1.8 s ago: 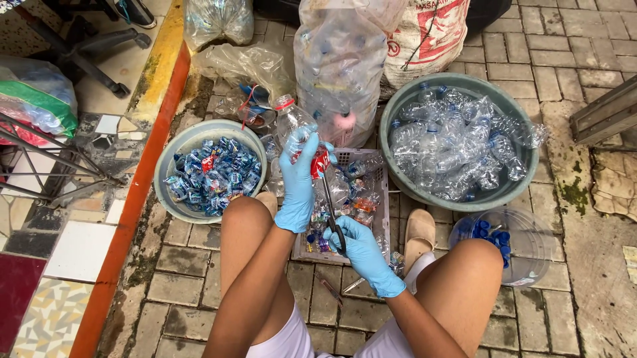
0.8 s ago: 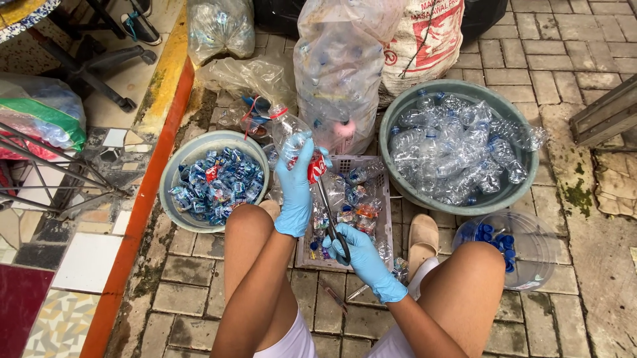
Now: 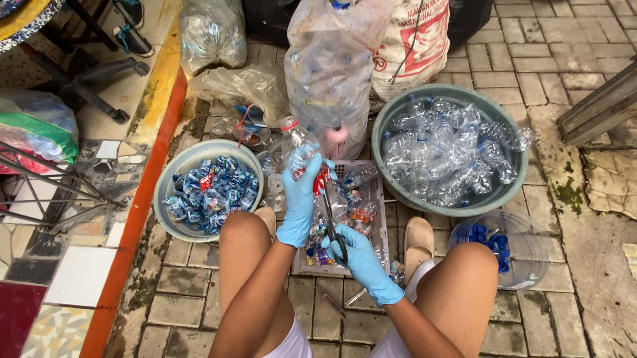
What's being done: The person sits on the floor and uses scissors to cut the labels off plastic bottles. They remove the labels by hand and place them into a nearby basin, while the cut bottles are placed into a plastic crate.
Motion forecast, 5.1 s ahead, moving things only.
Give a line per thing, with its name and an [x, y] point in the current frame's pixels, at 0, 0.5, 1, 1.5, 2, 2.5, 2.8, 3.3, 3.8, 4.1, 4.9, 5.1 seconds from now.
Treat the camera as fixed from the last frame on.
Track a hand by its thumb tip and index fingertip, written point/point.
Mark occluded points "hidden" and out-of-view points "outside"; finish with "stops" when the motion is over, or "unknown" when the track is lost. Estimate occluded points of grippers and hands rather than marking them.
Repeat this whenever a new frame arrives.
clear bottle with red neck ring: [313, 173] [315, 174] [313, 172] [314, 173] [316, 173] [317, 174] [317, 174] [317, 175] [284, 160] [276, 171] [284, 173] [314, 171]
red Vito label: [320, 180] [322, 180] [322, 177] [321, 179] [322, 180] [323, 180] [324, 181] [324, 183] [295, 173] [278, 173] [292, 181] [322, 186]
black-handled scissors: [330, 224] [333, 222] [332, 218] [332, 219] [333, 218] [333, 217] [335, 216] [336, 214] [345, 237] [372, 279] [376, 295] [373, 297]
left hand: [315, 154]/[312, 146] [316, 156]/[313, 147] [319, 156]/[319, 144] [320, 156]/[320, 143] [322, 157]/[321, 145] [322, 157]/[319, 145] [324, 158]/[321, 147] [323, 159]/[321, 148] [293, 149]/[286, 144] [274, 154]/[274, 149] [292, 162]/[280, 159] [327, 164]/[319, 155]
right hand: [331, 239]/[329, 239] [330, 238]/[330, 239] [330, 239]/[329, 234] [332, 239]/[329, 232] [332, 237]/[331, 232] [332, 237]/[331, 232] [334, 236]/[332, 232] [335, 237]/[335, 234] [352, 249]/[355, 245] [392, 281]/[393, 281] [392, 295]/[384, 295] [391, 271]/[390, 274]

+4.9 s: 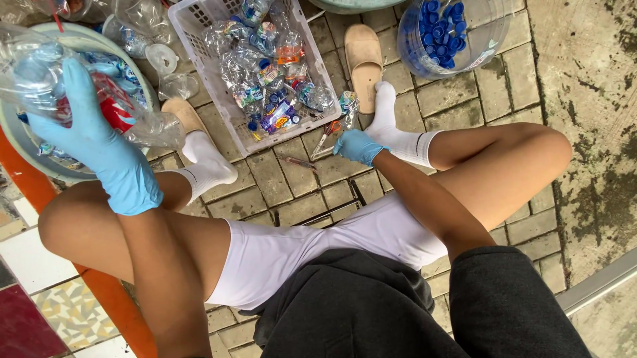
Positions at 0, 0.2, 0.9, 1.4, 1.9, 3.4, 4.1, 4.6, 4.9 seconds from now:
clear bottle with red neck ring: [80, 97] [128, 75] [256, 34] [262, 29] [244, 29] [243, 8] outside outside [215, 14]
red Vito label: [108, 104] [156, 98] [263, 70] [282, 74] [256, 75] [283, 50] [295, 36] [346, 19] [338, 27]
left hand: [71, 71]/[46, 71] [134, 51]/[105, 36] [279, 43]/[245, 1] [267, 64]/[249, 13] [258, 64]/[233, 10] [290, 91]/[235, 24] [265, 83]/[203, 16] [191, 49]/[148, 7] [174, 93]/[200, 39]
right hand: [344, 152]/[336, 155] [333, 136]/[334, 138] [271, 102]/[290, 105] [327, 43]/[333, 77] [270, 94]/[284, 57] [346, 41]/[334, 25] [368, 23]/[361, 21] [401, 10]/[398, 13] [357, 19]/[351, 17]

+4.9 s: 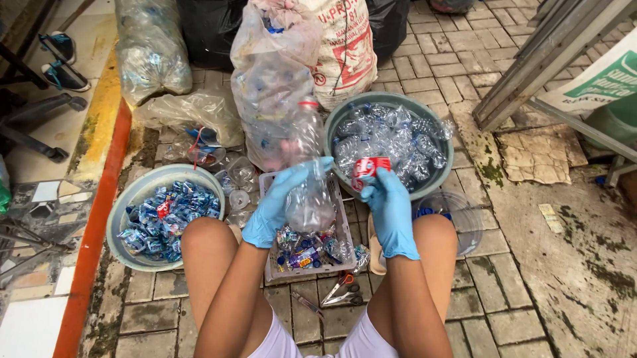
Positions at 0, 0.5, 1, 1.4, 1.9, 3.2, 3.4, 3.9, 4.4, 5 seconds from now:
clear bottle with red neck ring: [310, 167] [321, 190] [348, 163] [429, 151] [414, 162] stops
red Vito label: [371, 170] [325, 189] [297, 178] [195, 150] [155, 203] [166, 214] [161, 211] [152, 208] [153, 214] [214, 197]
left hand: [312, 166]/[320, 159] [327, 196]/[326, 187] [299, 165]/[303, 160] [200, 148]/[202, 151] [167, 196]/[160, 206] [146, 214]/[144, 218] [145, 215]/[144, 211] [142, 215]/[140, 203] [137, 207]/[135, 207] [143, 208]/[143, 203]
right hand: [380, 168]/[377, 168] [325, 191]/[327, 186] [345, 181]/[344, 180] [430, 158]/[422, 170] [426, 175]/[432, 187] [423, 188]/[420, 194] [423, 188]/[420, 194] [422, 191]/[419, 196] [424, 192]/[423, 196] [426, 193]/[425, 198]

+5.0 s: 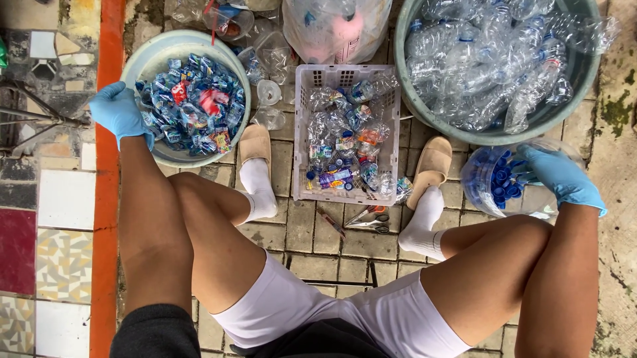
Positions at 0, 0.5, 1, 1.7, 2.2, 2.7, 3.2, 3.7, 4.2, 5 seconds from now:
red-capped bottle with colorful label: [376, 178] [376, 178] [376, 178] [363, 168] [382, 123] [362, 107] [335, 99] [313, 101] [302, 101] [309, 99]
left hand: [125, 91]/[122, 83] [209, 87]/[209, 101] [370, 170]/[364, 169] [360, 157]/[363, 163] [376, 142]/[374, 137] [381, 117]/[373, 92] [353, 91]/[348, 60] [338, 88]/[325, 58] [324, 87]/[310, 63] [339, 89]/[328, 75]
right hand: [524, 148]/[515, 153] [525, 144]/[513, 145] [530, 139]/[530, 134] [527, 144]/[522, 157] [408, 151]/[416, 143] [372, 128]/[367, 119] [348, 131]/[344, 127] [320, 151]/[328, 125] [304, 152]/[322, 134] [310, 147]/[326, 119]

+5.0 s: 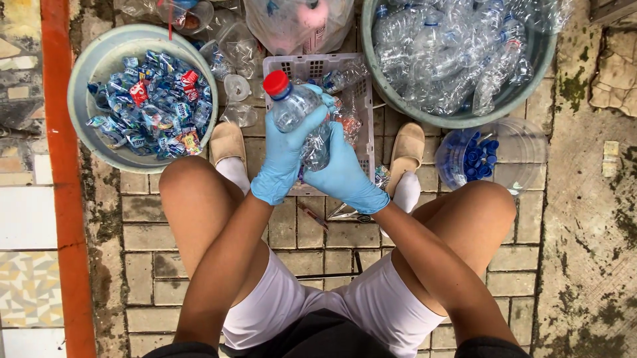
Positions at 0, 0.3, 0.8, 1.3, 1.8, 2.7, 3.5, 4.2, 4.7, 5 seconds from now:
black-handled scissors: [346, 215] [346, 215] [346, 215] [346, 215] [351, 203] [351, 229] [336, 233] [307, 228] [301, 233] [303, 228]
red-capped bottle with colorful label: [302, 119] [300, 112] [299, 113] [289, 124] [281, 139] [268, 145] [297, 179] [287, 171] [278, 161] [282, 157]
left hand: [335, 110]/[322, 94] [323, 98]/[311, 91] [308, 89]/[294, 98] [322, 104]/[294, 100] [298, 121]/[282, 115] [250, 101]/[277, 108] [274, 156]/[291, 137] [268, 152]/[261, 113] [248, 140]/[259, 118] [252, 137]/[258, 112]
right hand: [304, 168]/[319, 138] [301, 155]/[321, 135] [302, 146]/[316, 139] [333, 183]/[343, 173] [367, 197]/[363, 197] [366, 229]/[367, 230] [341, 263]/[335, 255] [313, 250]/[316, 252] [308, 255]/[310, 263] [309, 249]/[308, 253]

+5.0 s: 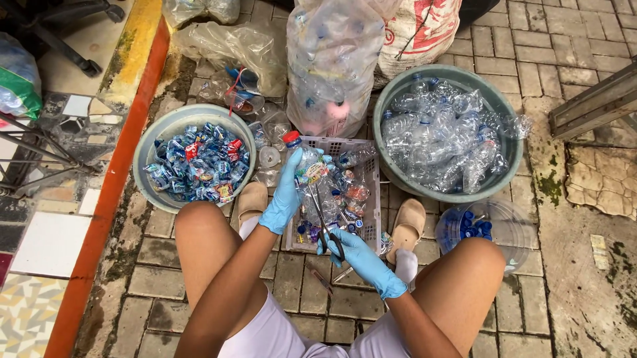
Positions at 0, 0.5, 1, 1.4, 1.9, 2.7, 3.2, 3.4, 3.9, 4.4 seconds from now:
left hand: [299, 152]/[302, 144] [306, 151]/[306, 144] [309, 152]/[307, 144] [306, 150]/[308, 144] [310, 153]/[308, 145] [299, 148]/[299, 140] [310, 151]/[308, 141] [314, 153]/[314, 142] [321, 155]/[318, 144] [321, 155]/[317, 144]
right hand: [327, 240]/[326, 246] [323, 241]/[324, 243] [318, 247]/[320, 242] [317, 245]/[320, 245] [316, 243]/[319, 244] [314, 243]/[317, 245] [319, 236]/[320, 244] stops

